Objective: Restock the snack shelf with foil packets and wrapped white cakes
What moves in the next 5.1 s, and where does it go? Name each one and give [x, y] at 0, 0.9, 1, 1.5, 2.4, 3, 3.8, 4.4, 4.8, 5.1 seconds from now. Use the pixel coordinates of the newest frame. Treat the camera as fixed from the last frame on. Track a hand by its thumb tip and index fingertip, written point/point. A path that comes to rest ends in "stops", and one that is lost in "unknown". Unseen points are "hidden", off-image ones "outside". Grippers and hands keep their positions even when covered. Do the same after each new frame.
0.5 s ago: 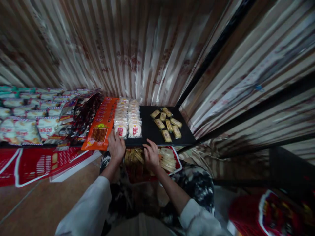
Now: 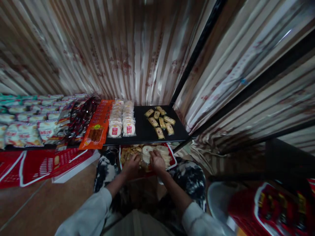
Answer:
wrapped white cake with red label: [147, 154] [148, 155] [148, 155] [142, 156] [121, 149] [116, 134] stops
left hand: [138, 163]/[142, 158] [146, 155]/[149, 155] [144, 154]/[147, 153] [137, 154]/[138, 154] [118, 151]/[118, 149] [112, 136]/[113, 132] [111, 134]/[108, 129] [112, 135]/[113, 129] [117, 136]/[118, 132] [117, 139]/[120, 134]

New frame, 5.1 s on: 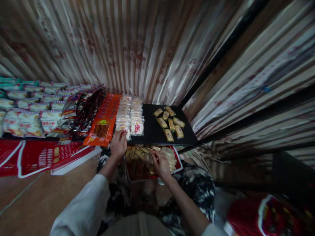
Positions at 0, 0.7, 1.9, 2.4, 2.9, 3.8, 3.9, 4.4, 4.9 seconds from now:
wrapped white cake with red label: hidden [153, 158] [153, 156] [155, 161] [149, 160] [141, 135] [139, 134] [138, 131] [138, 128]
left hand: [125, 138]/[128, 133] [155, 168]/[156, 161] [151, 160]/[152, 155] unknown
right hand: [154, 155]/[150, 154] [160, 166]/[157, 157] [162, 160]/[159, 152] [162, 161]/[161, 157] [157, 163]/[159, 157] unknown

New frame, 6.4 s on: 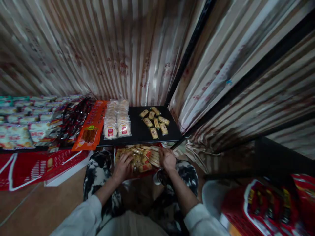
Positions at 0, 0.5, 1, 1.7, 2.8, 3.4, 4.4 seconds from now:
wrapped white cake with red label: hidden [147, 156] [136, 154] [124, 153] [124, 134] [123, 130] [123, 129]
left hand: [128, 162]/[134, 158] [140, 160]/[138, 153] [131, 157]/[131, 158] [120, 156]/[120, 156] [114, 146]/[117, 139] [121, 146]/[124, 136] [129, 157]/[134, 150]
right hand: [161, 151]/[159, 151] [155, 149]/[153, 151] [143, 150]/[144, 151] [133, 149]/[134, 149] [128, 135]/[128, 135] [126, 135]/[129, 128] [156, 153]/[155, 152]

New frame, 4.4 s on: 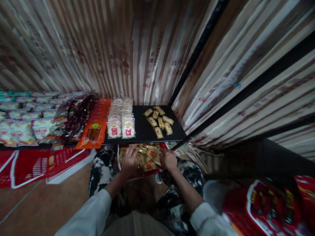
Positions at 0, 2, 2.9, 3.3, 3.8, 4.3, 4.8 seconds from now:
wrapped white cake with red label: hidden [124, 149] [113, 134] [114, 132] stops
left hand: [134, 157]/[139, 150] [121, 153]/[119, 151] [113, 140]/[113, 134] [113, 138]/[114, 132] [114, 134]/[114, 129] [114, 137]/[115, 130] [127, 159]/[133, 155]

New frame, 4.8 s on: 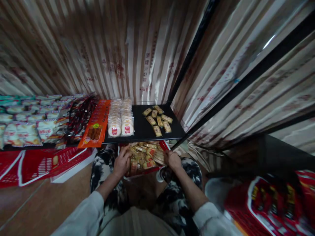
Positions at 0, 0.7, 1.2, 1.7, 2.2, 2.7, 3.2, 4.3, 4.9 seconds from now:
wrapped white cake with red label: hidden [154, 152] [140, 158] [129, 142] [127, 134] [127, 130] stops
wrapped white cake with red label: hidden hidden hidden hidden hidden hidden hidden [157, 153] [133, 156]
left hand: [127, 157]/[132, 153] [143, 163]/[142, 155] [137, 160]/[136, 154] [125, 146]/[123, 139] [120, 142]/[122, 134] [122, 139]/[121, 131] [124, 140]/[124, 132] [128, 160]/[133, 156] [132, 160]/[132, 160]
right hand: [165, 154]/[165, 156] [163, 147]/[162, 149] [146, 149]/[146, 150] [132, 140]/[137, 133] [131, 132]/[133, 131] [132, 129]/[133, 127] [138, 135]/[138, 131] [166, 151]/[164, 152] [139, 150]/[138, 149]

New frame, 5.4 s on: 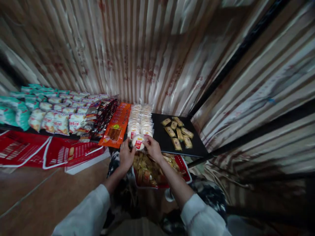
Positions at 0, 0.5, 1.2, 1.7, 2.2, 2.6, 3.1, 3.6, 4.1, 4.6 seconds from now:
wrapped white cake with red label: [139, 142] [133, 137] stops
wrapped white cake with red label: hidden hidden hidden hidden hidden hidden [167, 169] [156, 163] [149, 145] [146, 138]
left hand: [135, 146]/[131, 139] [134, 141]/[133, 134] [135, 139]/[134, 133] [135, 139]/[134, 132] [136, 144]/[136, 137] [145, 161]/[149, 160] [151, 168]/[154, 167] [151, 165]/[151, 161] [143, 148]/[143, 142] [140, 141]/[140, 135]
right hand: [143, 142]/[143, 139] [138, 135]/[137, 132] [146, 139]/[147, 132] [147, 141]/[148, 133] unknown

